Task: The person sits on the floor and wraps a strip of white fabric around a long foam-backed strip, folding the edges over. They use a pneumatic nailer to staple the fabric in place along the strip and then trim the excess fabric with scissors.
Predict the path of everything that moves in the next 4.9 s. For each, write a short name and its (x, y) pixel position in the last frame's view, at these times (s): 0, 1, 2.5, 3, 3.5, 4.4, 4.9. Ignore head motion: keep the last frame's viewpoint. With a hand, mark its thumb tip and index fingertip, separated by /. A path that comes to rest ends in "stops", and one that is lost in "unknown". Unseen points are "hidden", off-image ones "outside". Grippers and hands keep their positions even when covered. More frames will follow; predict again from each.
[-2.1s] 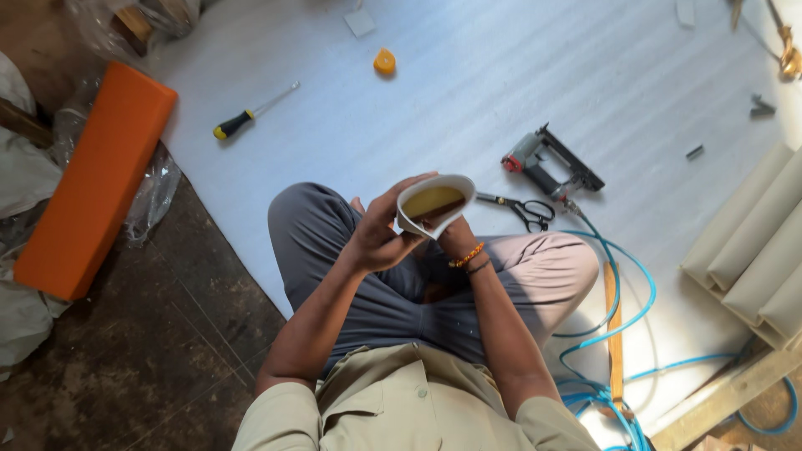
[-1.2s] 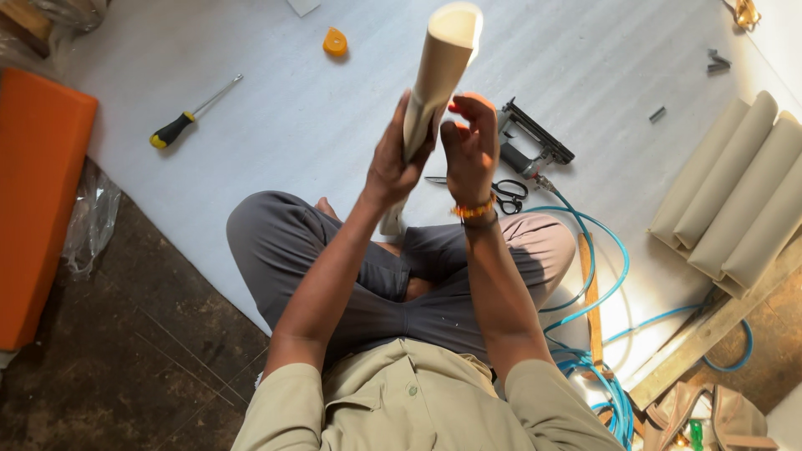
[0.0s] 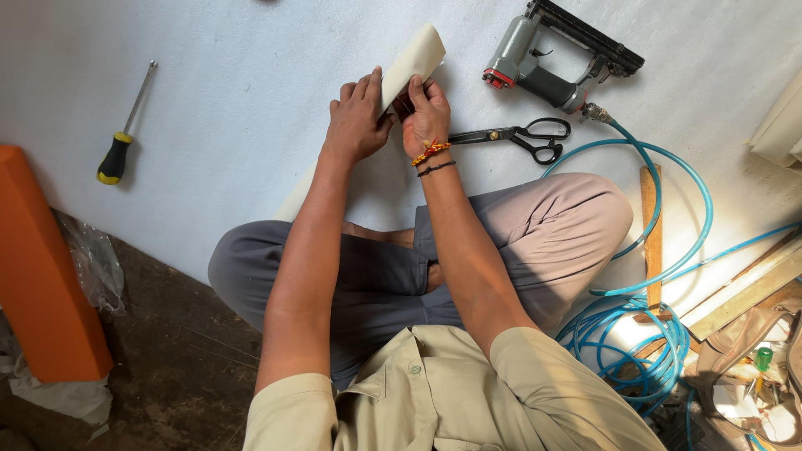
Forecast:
long foam-backed strip wrapped in white fabric: (361, 123) (387, 116) (357, 129) (351, 127) (344, 143) (344, 119) (324, 107)
grey and red pneumatic nailer: (558, 60) (558, 60) (553, 51) (416, 59) (395, 63) (580, 44) (598, 51)
left hand: (389, 123)/(373, 68) (383, 130)/(398, 59) (380, 97)/(392, 54) (388, 96)/(402, 54) (393, 94)/(404, 58) (385, 94)/(378, 31) (368, 115)/(324, 52)
right hand: (417, 72)/(409, 72) (426, 70)/(414, 66) (546, 93)/(561, 69) (470, 82)/(456, 55) (459, 78)/(447, 58) (579, 77)/(596, 36) (567, 83)/(592, 49)

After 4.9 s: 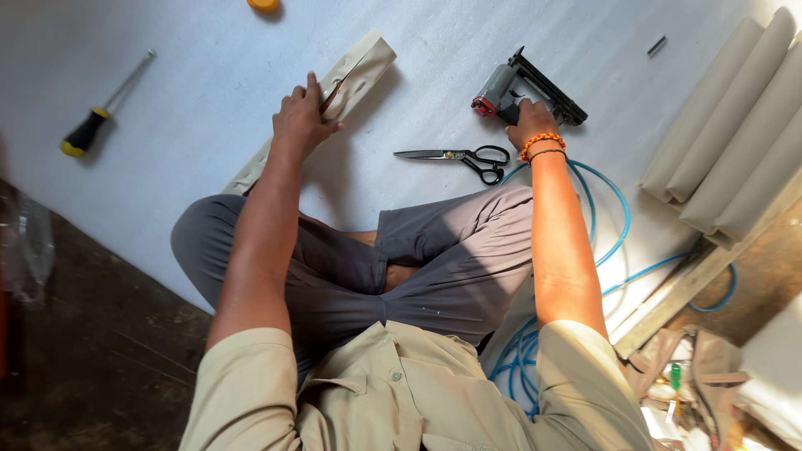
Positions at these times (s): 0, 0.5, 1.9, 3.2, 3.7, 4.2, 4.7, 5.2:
long foam-backed strip wrapped in white fabric: (303, 120) (319, 104) (139, 242) (159, 318) (202, 295) (187, 298) (181, 307) (187, 306)
grey and red pneumatic nailer: (524, 95) (532, 95) (512, 115) stops
large black scissors: (456, 155) (456, 155) (452, 150) (280, 247) (300, 255) (364, 241) (409, 335) (370, 328)
left hand: (342, 132)/(309, 76) (323, 119)/(300, 93) (90, 264)/(100, 234) (201, 317)/(150, 314) (265, 304)/(252, 297) (305, 297)/(302, 290) (294, 278)/(292, 276) (293, 277)/(293, 274)
right hand: (505, 130)/(522, 107) (493, 127)/(508, 113) (490, 157)/(482, 140) (323, 269)/(324, 240) (330, 300)/(334, 282) (385, 291)/(394, 269) (466, 382)/(448, 366) (437, 340)/(415, 356)

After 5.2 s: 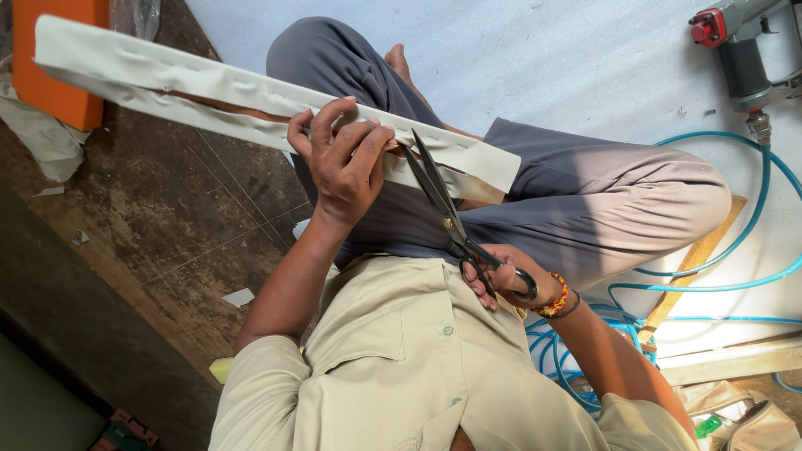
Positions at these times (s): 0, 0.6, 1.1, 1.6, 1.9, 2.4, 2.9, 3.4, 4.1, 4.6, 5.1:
long foam-backed strip wrapped in white fabric: (276, 115) (270, 106) (256, 98) (255, 95) (263, 97) (265, 100) (283, 95) (283, 87) (278, 81) (306, 98) (292, 108)
large black scissors: (452, 225) (458, 231) (450, 214) (438, 208) (441, 203) (453, 182) (458, 161) (427, 125) (407, 113) (437, 113) (437, 65)
curled white fabric scrap: hidden hidden hidden hidden hidden hidden hidden (340, 147) (325, 129) (320, 133) (244, 201)
left hand: (390, 136)/(390, 132) (386, 163)/(383, 160) (387, 172)/(375, 172) (385, 172)/(375, 175) (386, 181)/(373, 180) (391, 175)/(380, 171) (394, 172)/(383, 174) (397, 179)/(380, 178) (396, 182)/(375, 182) (368, 181)/(361, 182) (361, 176)/(360, 162)
right hand: (513, 272)/(472, 277) (501, 278)/(499, 283) (495, 254)/(493, 258) (494, 246)/(489, 251) (489, 246)/(491, 246) (495, 225)/(508, 222) (499, 198)/(518, 200) (469, 171)/(498, 164) (452, 168)/(476, 133) (441, 184)/(449, 148) (440, 153)/(455, 131)

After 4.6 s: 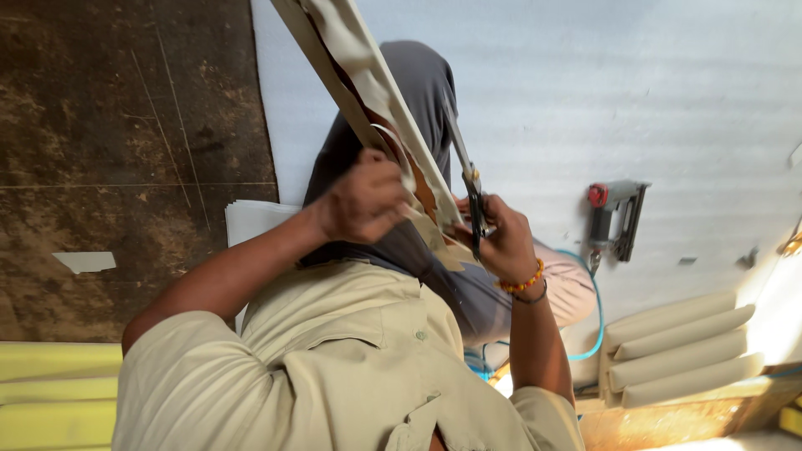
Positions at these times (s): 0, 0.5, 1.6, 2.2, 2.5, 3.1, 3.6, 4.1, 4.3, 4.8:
long foam-backed strip wrapped in white fabric: (370, 106) (369, 114) (365, 111) (369, 105) (369, 102) (371, 105) (365, 102) (362, 99) (353, 93) (344, 95)
large black scissors: (471, 178) (492, 147) (471, 247) (473, 250) (468, 243) (470, 246) (467, 243) (459, 228) (458, 226) (453, 221)
curled white fabric scrap: (399, 153) (304, 183) stops
left hand: (395, 205)/(387, 203) (403, 201)/(410, 190) (408, 202)/(411, 205) (423, 192)/(429, 196) (423, 191)/(424, 191) (428, 190)/(423, 191) (432, 188)/(426, 189) (432, 187)/(429, 185) (390, 180)/(412, 146) (353, 164)/(395, 111)
right hand: (450, 232)/(466, 207) (462, 209)/(478, 198) (475, 274)/(511, 277) (470, 277)/(504, 286) (462, 272)/(497, 275) (467, 274)/(499, 280) (461, 273)/(495, 281) (475, 262)/(489, 264) (479, 264)/(488, 257) (471, 258)/(485, 253)

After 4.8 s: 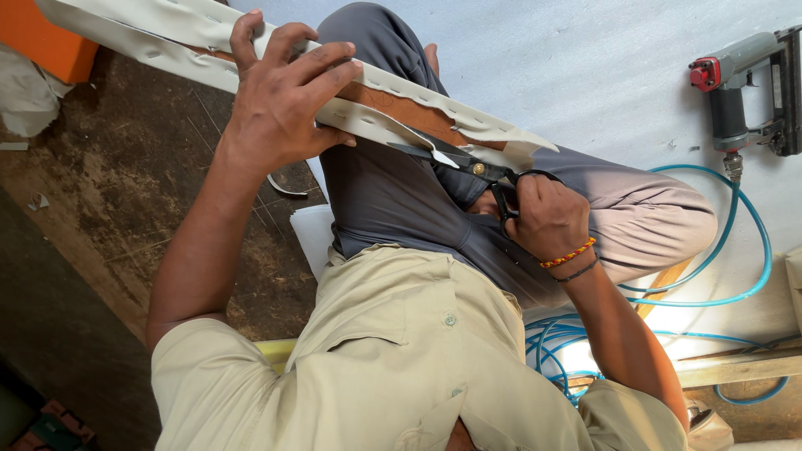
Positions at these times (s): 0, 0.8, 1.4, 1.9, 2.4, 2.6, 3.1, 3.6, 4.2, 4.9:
long foam-backed strip wrapped in white fabric: (301, 81) (300, 78) (306, 83) (313, 90) (320, 93) (318, 86) (316, 79) (322, 77) (333, 70) (346, 72)
large black scissors: (479, 169) (487, 168) (478, 155) (467, 144) (463, 148) (449, 144) (443, 140) (432, 136) (409, 126) (348, 106)
long narrow white fabric scrap: hidden hidden hidden hidden hidden (425, 121) (425, 121) (411, 99) (419, 85) (419, 20)
left hand: (343, 144)/(353, 76) (346, 144)/(354, 73) (356, 148)/(360, 72) (356, 153)/(356, 66) (296, 125)/(275, 107) (296, 116)/(280, 95) (391, 118)/(390, 116) (392, 103)/(393, 107) (409, 78)/(404, 77) (413, 13)/(405, 30)
right hand: (513, 205)/(525, 195) (509, 198)/(532, 197) (503, 185)/(525, 182) (507, 171)/(521, 169) (504, 175)/(513, 168) (462, 181)/(505, 169) (449, 177)/(496, 165) (445, 178)/(490, 164) (422, 181)/(476, 164) (369, 170)/(411, 153)

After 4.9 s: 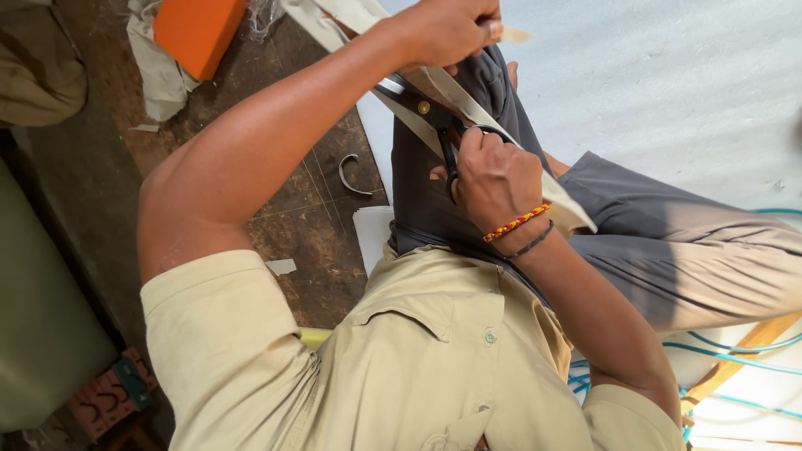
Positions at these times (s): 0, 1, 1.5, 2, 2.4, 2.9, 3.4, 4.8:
long foam-backed strip wrapped in white fabric: (426, 81) (425, 66) (453, 92) (441, 135) (439, 81) (450, 76) (454, 49) (439, 74)
large black scissors: (425, 108) (449, 130) (443, 131) (459, 205) (632, 182) (675, 59) (669, 50) (474, 167)
long narrow white fabric scrap: (504, 34) (524, 29) (548, 56) (559, 133) (323, 53) hidden hidden hidden
left hand: (499, 26)/(489, 42) (531, 18)/(517, 40) (555, 57)/(547, 69) (515, 134)/(521, 126) (270, 43)/outside (402, 49)/(390, 20) outside (451, 75)/(439, 83)
right hand: (435, 170)/(478, 157) (427, 171)/(478, 151) (454, 185)/(478, 175) (462, 241)/(487, 228) (585, 229)/(615, 233) (626, 110)/(668, 120) (632, 95)/(653, 106) (528, 222)/(484, 230)

